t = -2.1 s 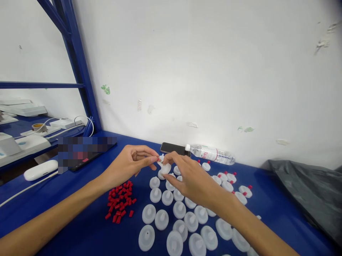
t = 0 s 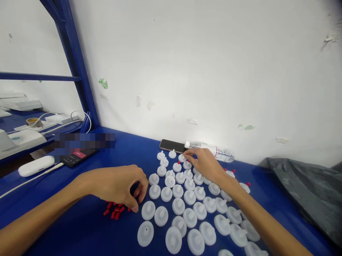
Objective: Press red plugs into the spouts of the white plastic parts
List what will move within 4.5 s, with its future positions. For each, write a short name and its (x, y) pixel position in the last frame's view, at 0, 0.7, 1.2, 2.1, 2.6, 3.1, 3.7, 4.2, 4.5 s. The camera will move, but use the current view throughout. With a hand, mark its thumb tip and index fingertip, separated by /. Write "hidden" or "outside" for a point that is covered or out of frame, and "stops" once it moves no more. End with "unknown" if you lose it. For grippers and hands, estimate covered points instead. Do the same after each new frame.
white plastic spouted part: (172, 154) (173, 154) (177, 158) (172, 176) (166, 181) (185, 161) (220, 159) (221, 148) (221, 152)
small red plug: hidden (147, 180) (155, 162) (165, 175) (162, 186) (187, 157) hidden hidden hidden
left hand: (138, 212)/(139, 207) (149, 185)/(146, 187) (160, 163)/(157, 164) (169, 175)/(166, 177) (166, 195)/(177, 186) (165, 165)/(171, 157) (157, 155)/(157, 157) (146, 153)/(152, 159) (146, 154)/(151, 159)
right hand: (187, 154)/(182, 157) (175, 155)/(170, 153) (180, 160)/(173, 154) (171, 182)/(166, 163) (166, 183)/(161, 175) (185, 161)/(185, 160) (213, 160)/(215, 157) (217, 146)/(214, 143) (215, 146)/(211, 144)

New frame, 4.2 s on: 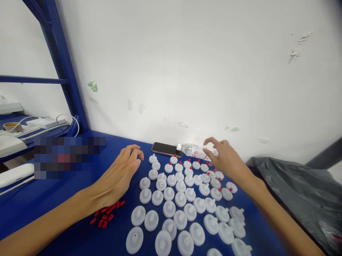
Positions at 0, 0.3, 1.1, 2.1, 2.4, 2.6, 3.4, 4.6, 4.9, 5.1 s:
white plastic spouted part: (153, 159) (153, 159) (151, 159) (174, 163) (175, 166) (171, 170) (162, 176) (228, 177) hidden hidden
small red plug: hidden hidden hidden hidden (138, 182) (156, 164) (154, 180) hidden hidden hidden
left hand: (136, 157)/(143, 163) (136, 158)/(142, 163) (157, 156)/(157, 151) (123, 210)/(122, 203) (140, 186)/(138, 187) (159, 165)/(156, 166) (156, 190)/(173, 178) (139, 147)/(130, 169) (148, 156)/(135, 172) (149, 163)/(136, 171)
right hand: (206, 148)/(204, 145) (204, 148)/(201, 146) (197, 149)/(193, 150) (173, 167)/(173, 158) (173, 169)/(172, 159) (171, 174)/(169, 163) (163, 185)/(156, 173) (229, 168)/(230, 174) (220, 174)/(218, 176) (209, 187)/(209, 187)

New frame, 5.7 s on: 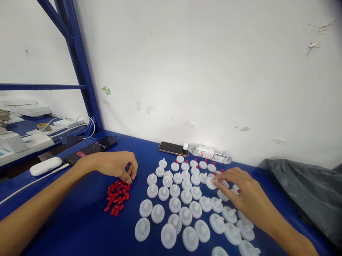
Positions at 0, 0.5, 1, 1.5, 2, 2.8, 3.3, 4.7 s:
white plastic spouted part: (211, 183) (207, 182) (205, 192) (201, 193) (191, 210) (187, 222) (183, 233) hidden
small red plug: hidden hidden (144, 173) (152, 163) (186, 201) (186, 241) hidden hidden
left hand: (131, 182)/(131, 183) (140, 174)/(140, 173) (144, 175)/(142, 175) (152, 166)/(152, 167) (186, 197)/(191, 202) outside/(195, 206) outside/(189, 253) (134, 183)/(133, 186)
right hand: (215, 182)/(215, 184) (212, 186)/(210, 184) (205, 195)/(200, 191) (201, 199)/(198, 190) (186, 217)/(186, 202) (196, 226)/(185, 230) unknown

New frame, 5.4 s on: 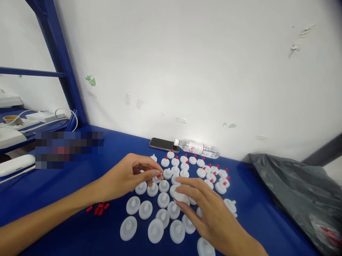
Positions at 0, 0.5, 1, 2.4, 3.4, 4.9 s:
white plastic spouted part: (179, 193) (179, 198) (169, 220) hidden hidden hidden
white plastic spouted part: (153, 159) (153, 159) (153, 159) (153, 159) (153, 159) (183, 188)
small red plug: (160, 177) (171, 197) (165, 233) hidden hidden hidden
left hand: (163, 172)/(164, 177) (172, 201)/(174, 196) (168, 252)/(179, 230) (130, 170)/(127, 173) (142, 160)/(157, 152) (138, 189)/(140, 190)
right hand: (181, 203)/(175, 192) (182, 208)/(178, 204) (180, 225)/(173, 236) (197, 180)/(193, 166) (198, 181)/(189, 171) (185, 193)/(180, 183)

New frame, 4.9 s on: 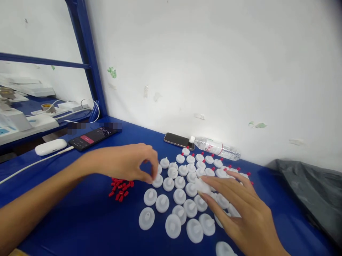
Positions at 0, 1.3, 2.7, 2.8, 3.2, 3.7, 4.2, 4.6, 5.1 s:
white plastic spouted part: (202, 186) (197, 192) (158, 147) (159, 149) (159, 152) stops
small red plug: (153, 181) (189, 188) hidden hidden hidden (161, 147) stops
left hand: (157, 181)/(158, 183) (190, 189)/(193, 192) (165, 148)/(162, 148) (164, 146)/(162, 149) (162, 148)/(161, 144) (153, 150)/(144, 155) (142, 170)/(142, 170) (137, 176)/(135, 175) (150, 160)/(146, 162)
right hand: (206, 192)/(203, 181) (200, 199)/(196, 187) (231, 172)/(227, 170) (230, 172)/(226, 173) (237, 172)/(235, 175) (241, 177)/(241, 180) (210, 189)/(199, 172) (212, 188)/(201, 172) (216, 185)/(210, 172)

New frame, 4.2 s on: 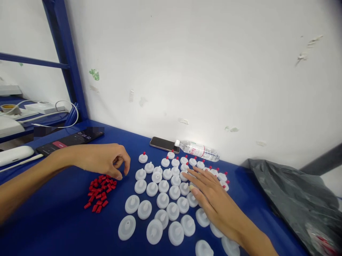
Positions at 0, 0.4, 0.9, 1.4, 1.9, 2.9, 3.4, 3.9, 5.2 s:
white plastic spouted part: (192, 175) (191, 176) (190, 177) (189, 185) (178, 201) (172, 212) (167, 203) (168, 202) (186, 171)
small red plug: hidden hidden (130, 164) (156, 168) (170, 195) (168, 228) (165, 219) (167, 213) (191, 169)
left hand: (123, 178)/(123, 177) (117, 184)/(115, 184) (132, 166)/(128, 168) (160, 170)/(161, 169) (168, 197)/(178, 197) (170, 240)/(180, 193) (167, 238)/(180, 220) (168, 226)/(178, 204) (145, 155)/(149, 158)
right hand: (190, 191)/(181, 175) (192, 190)/(184, 175) (195, 186)/(190, 174) (192, 192)/(183, 184) (183, 207)/(174, 206) (185, 224)/(172, 218) (168, 230)/(159, 228) (162, 243)/(157, 219) (190, 190)/(185, 169)

